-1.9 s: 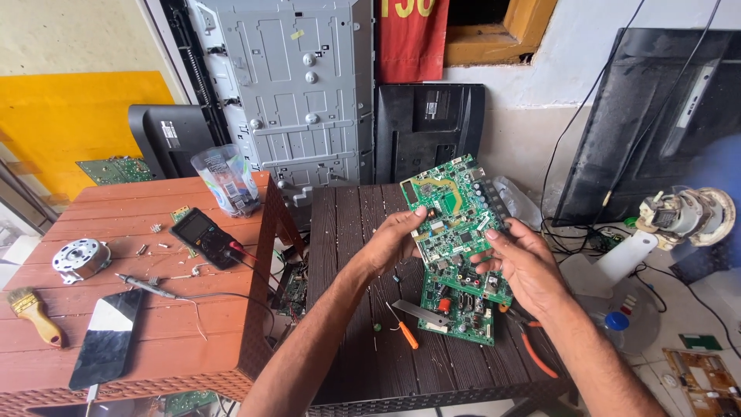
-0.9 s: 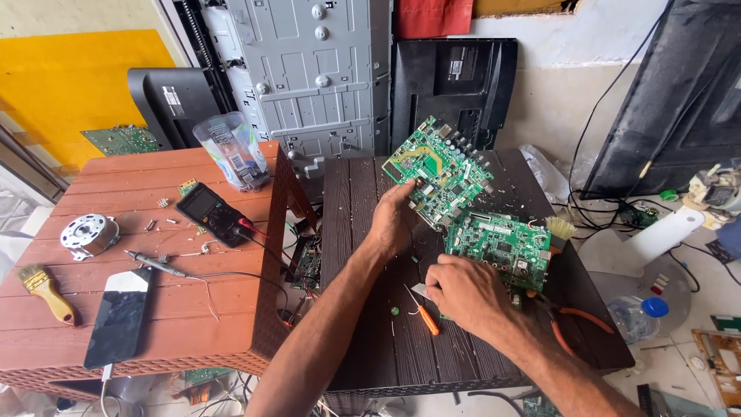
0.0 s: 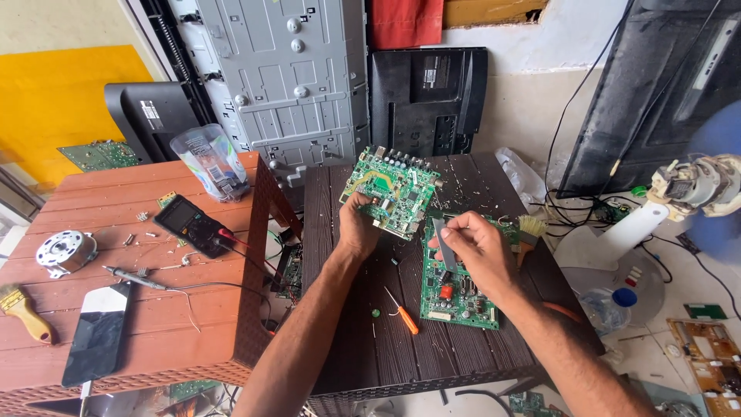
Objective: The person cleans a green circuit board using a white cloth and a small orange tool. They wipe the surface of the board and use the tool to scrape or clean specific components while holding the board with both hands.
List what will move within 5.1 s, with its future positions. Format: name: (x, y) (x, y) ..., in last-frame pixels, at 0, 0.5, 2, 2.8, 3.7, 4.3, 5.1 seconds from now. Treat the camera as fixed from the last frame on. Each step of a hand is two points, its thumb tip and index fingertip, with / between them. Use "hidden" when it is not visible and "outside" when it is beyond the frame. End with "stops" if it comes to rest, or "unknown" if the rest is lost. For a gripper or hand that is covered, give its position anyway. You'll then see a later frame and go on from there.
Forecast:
flat metal blade: (445, 243) (450, 245) (452, 228) (428, 236) stops
left hand: (371, 199)/(366, 202) (370, 195)/(370, 198) (372, 196)/(375, 195) (366, 180)/(370, 183) (357, 183)/(361, 186) stops
right hand: (442, 234)/(443, 234) (444, 233)/(445, 229) (452, 220)/(451, 215) (433, 238)/(428, 229) stops

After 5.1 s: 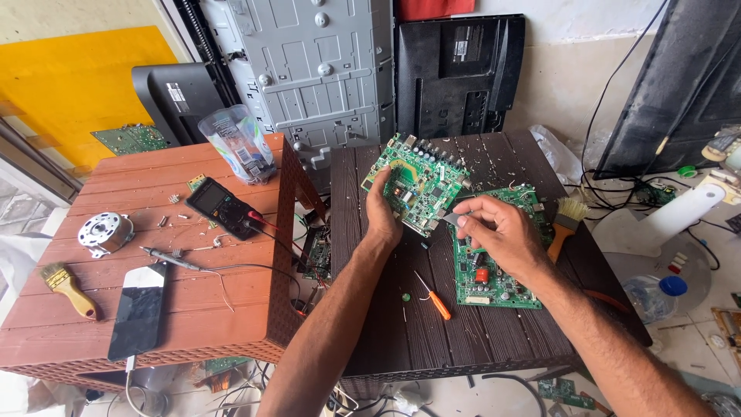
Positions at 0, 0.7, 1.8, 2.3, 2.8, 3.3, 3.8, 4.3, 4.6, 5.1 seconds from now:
green circuit board with yellow marking: (415, 183) (414, 184) (405, 159) (418, 166) (423, 169) (423, 171) (422, 172) (423, 171) (423, 173) (417, 168)
flat metal blade: (455, 219) (455, 220) (454, 219) (454, 218) (453, 218) (452, 219) (451, 220) (456, 219) (467, 227) (532, 217)
left hand: (388, 166)/(389, 169) (389, 164)/(392, 168) (353, 163)/(385, 167) (367, 171)/(388, 170) (376, 155)/(385, 158) (379, 166)/(383, 165) (380, 163)/(382, 162) (381, 162)/(382, 162) (381, 166)/(384, 164) (374, 167)/(385, 164)
right hand: (460, 222)/(454, 213) (460, 222)/(453, 213) (460, 221)/(453, 211) (460, 220)/(452, 212) (459, 221)/(451, 212) (458, 221)/(450, 213) (457, 223)/(450, 213) (458, 221)/(451, 209) (462, 220)/(456, 203) (520, 201)/(523, 205)

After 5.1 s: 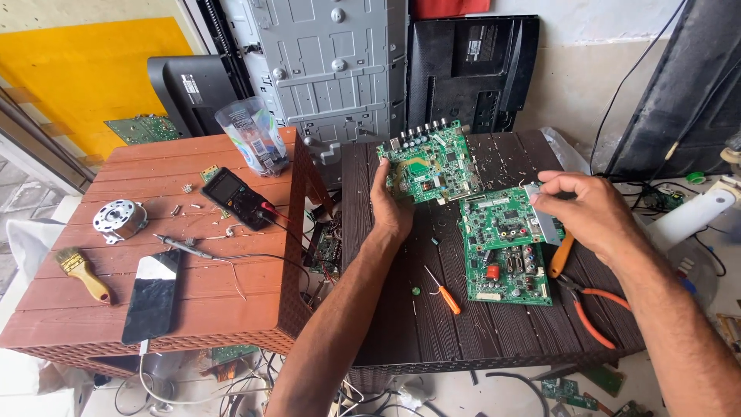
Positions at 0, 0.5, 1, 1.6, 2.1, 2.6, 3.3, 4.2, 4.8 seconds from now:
green circuit board with yellow marking: (430, 164) (424, 164) (426, 162) (427, 162) (430, 167) (440, 171) (462, 186) stops
flat metal blade: (543, 215) (536, 232) (530, 222) (545, 184) (519, 174) (523, 201) (514, 197) (501, 196) (501, 192)
small green circuit board: (504, 219) (506, 216) (503, 203) (519, 168) (502, 172) (519, 175) stops
left hand: (387, 162)/(397, 159) (387, 162)/(394, 157) (387, 161)/(395, 157) (388, 161)/(393, 158) (392, 161)/(396, 164) (413, 161)/(417, 161) (436, 171)/(441, 183) stops
right hand: (532, 199)/(535, 203) (526, 212)/(526, 205) (522, 202)/(524, 194) (540, 162)/(547, 159) (514, 163)/(519, 162) (512, 180)/(509, 183) (514, 195)/(512, 189) (504, 200)/(501, 189) (504, 198)/(501, 187)

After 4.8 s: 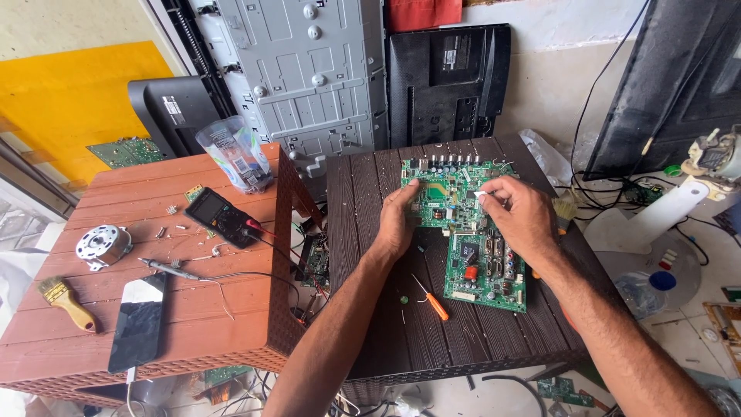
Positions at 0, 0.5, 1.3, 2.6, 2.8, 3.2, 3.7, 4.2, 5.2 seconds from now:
green circuit board with yellow marking: (443, 195) (445, 196) (444, 196) (445, 193) (439, 192) (430, 187) (431, 192) (430, 189) (430, 182)
flat metal blade: (483, 197) (484, 203) (484, 202) (500, 215) (539, 198) (570, 214) (556, 211) (533, 211) (529, 209)
left hand: (419, 178)/(424, 190) (419, 179)/(423, 193) (420, 179)/(425, 193) (420, 175)/(428, 185) (414, 172)/(423, 179) (399, 177)/(406, 183) (405, 178)/(409, 182) (400, 178)/(404, 180) (406, 172)/(410, 178)
right hand: (486, 203)/(483, 193) (487, 203)/(484, 195) (487, 203)/(484, 194) (493, 200)/(491, 190) (531, 177)/(531, 171) (570, 189)/(572, 184) (549, 186)/(552, 181) (524, 192)/(524, 188) (523, 191)/(522, 185)

